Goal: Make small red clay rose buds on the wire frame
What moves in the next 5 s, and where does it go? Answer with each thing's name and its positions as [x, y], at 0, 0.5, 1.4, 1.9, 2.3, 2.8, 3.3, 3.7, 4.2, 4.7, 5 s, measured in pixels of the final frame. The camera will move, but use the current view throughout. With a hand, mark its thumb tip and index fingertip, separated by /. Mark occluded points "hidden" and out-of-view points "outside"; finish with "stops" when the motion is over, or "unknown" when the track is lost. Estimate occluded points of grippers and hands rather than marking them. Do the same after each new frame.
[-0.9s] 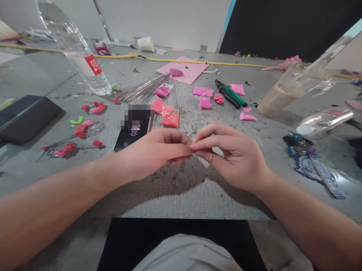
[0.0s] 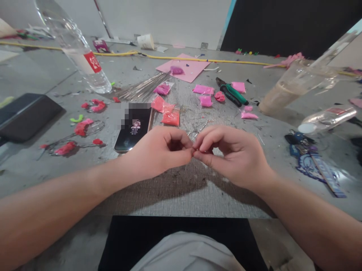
small red clay rose bud: hidden hidden [180, 155] [190, 136] [198, 143] [199, 146] [201, 147] [201, 146] [201, 148] [202, 150] [202, 151]
left hand: [191, 156]/[190, 158] [193, 147]/[190, 152] [178, 154]/[183, 160] [189, 140]/[196, 138] [198, 151]/[208, 143] [200, 153]/[211, 145] [200, 155]/[209, 149] [199, 153]/[208, 146] [198, 152]/[207, 146] [199, 154]/[217, 146] [198, 155]/[221, 148]
right hand: [197, 156]/[206, 158] [198, 147]/[208, 142] [203, 144]/[209, 141] [208, 138]/[211, 144] [205, 145]/[205, 149] [205, 149]/[204, 155] [204, 148]/[203, 153] [204, 148]/[202, 154] [202, 148]/[201, 154] [202, 152]/[202, 155] [200, 158]/[204, 159]

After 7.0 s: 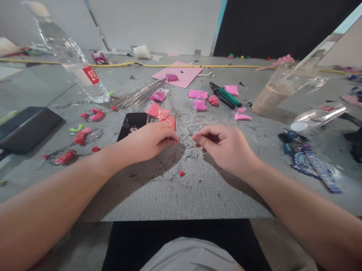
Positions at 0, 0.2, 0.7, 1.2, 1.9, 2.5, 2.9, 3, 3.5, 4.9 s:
small red clay petal piece: hidden [186, 140] [189, 148] [188, 147] [188, 146] hidden hidden hidden hidden [185, 152]
left hand: [175, 141]/[178, 145] [182, 142]/[183, 144] [190, 150]/[187, 154] [190, 155]/[188, 158] [189, 149]/[187, 155] [183, 148]/[181, 150] [178, 146]/[174, 147] [177, 145]/[173, 146] [187, 144]/[180, 149] [190, 155]/[174, 160]
right hand: [192, 138]/[194, 145] [189, 145]/[186, 142] [193, 151]/[191, 155] [198, 149]/[199, 152] [191, 149]/[189, 152] [196, 143]/[198, 149] [188, 151]/[193, 152] [187, 153]/[193, 153] [186, 154]/[191, 158] [190, 156]/[186, 157]

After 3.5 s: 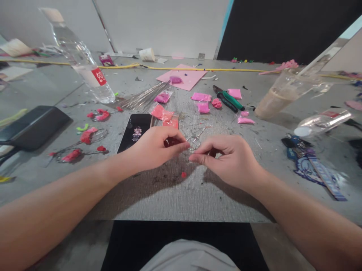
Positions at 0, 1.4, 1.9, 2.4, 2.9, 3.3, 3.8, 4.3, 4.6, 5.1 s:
small red clay rose bud: [184, 175] [184, 175] [184, 175] [184, 175] [184, 175] [184, 175] [184, 175] [186, 174] [190, 161] [190, 158]
small red clay petal piece: hidden [188, 154] [189, 155] [191, 158] [189, 158] [204, 147] [208, 140] [209, 138] [220, 134] [206, 151]
left hand: [191, 145]/[183, 150] [193, 156]/[177, 161] [193, 158]/[179, 164] [190, 159]/[180, 166] [188, 160]/[180, 171] [185, 146]/[183, 149] [178, 166]/[186, 174] [181, 172]/[187, 178] [187, 161]/[192, 165] [191, 167]/[192, 158]
right hand: [189, 156]/[194, 160] [194, 158]/[189, 159] [195, 158]/[190, 161] [193, 162]/[188, 154] [191, 173]/[191, 152] [201, 152]/[200, 138] [206, 138]/[208, 145] [208, 137]/[204, 145] [218, 128]/[215, 137] [203, 150]/[201, 159]

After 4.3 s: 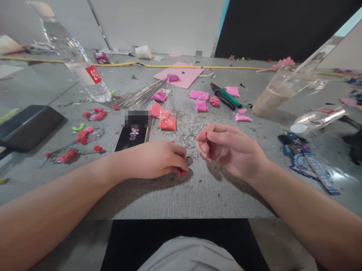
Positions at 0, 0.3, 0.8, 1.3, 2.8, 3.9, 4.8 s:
small red clay rose bud: [184, 172] [188, 159] [187, 156] [185, 155] [188, 146] [189, 148] [189, 154]
small red clay petal piece: [206, 135] [217, 132] [203, 148] [195, 159] hidden hidden hidden
left hand: [179, 171]/[186, 177] [185, 160]/[190, 163] [189, 165]/[190, 156] [191, 169]/[191, 157] [195, 162]/[191, 150] [194, 160]/[192, 153] [192, 167]/[190, 159]
right hand: [205, 135]/[201, 143] [216, 125]/[212, 135] [201, 148]/[198, 157] [193, 165]/[192, 164] [192, 155]/[192, 163] [193, 157]/[193, 165] [191, 160]/[193, 167]

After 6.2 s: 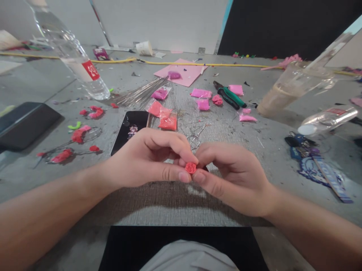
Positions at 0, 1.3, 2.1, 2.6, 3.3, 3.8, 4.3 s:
small red clay rose bud: [191, 168] [183, 171] stops
left hand: [194, 181]/[197, 173] [180, 168]/[188, 169] [181, 144]/[181, 147] [194, 149]/[190, 158] [196, 154]/[191, 161] [188, 147]/[183, 151] [174, 147]/[176, 151]
right hand: [190, 176]/[202, 185] [206, 136]/[207, 155] [198, 144]/[201, 150] [197, 151]/[194, 153] [198, 154]/[199, 159] [204, 144]/[205, 154] [201, 145]/[203, 154]

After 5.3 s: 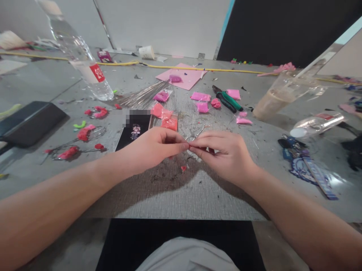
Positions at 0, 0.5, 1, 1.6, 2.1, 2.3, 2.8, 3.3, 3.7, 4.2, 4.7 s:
left hand: [191, 147]/[187, 154] [192, 151]/[184, 159] [184, 155]/[180, 160] [181, 149]/[171, 151] [191, 147]/[187, 153] [190, 149]/[186, 155] [189, 151]/[185, 155] [178, 144]/[173, 147] [180, 144]/[172, 148] [178, 147]/[177, 146] [188, 143]/[184, 147]
right hand: [193, 148]/[189, 151] [195, 152]/[191, 158] [195, 156]/[195, 160] [199, 149]/[198, 154] [194, 150]/[190, 154] [195, 150]/[191, 155] [196, 151]/[194, 157] [197, 148]/[197, 151] [201, 143]/[204, 153] [196, 148]/[197, 153] [191, 150]/[191, 153]

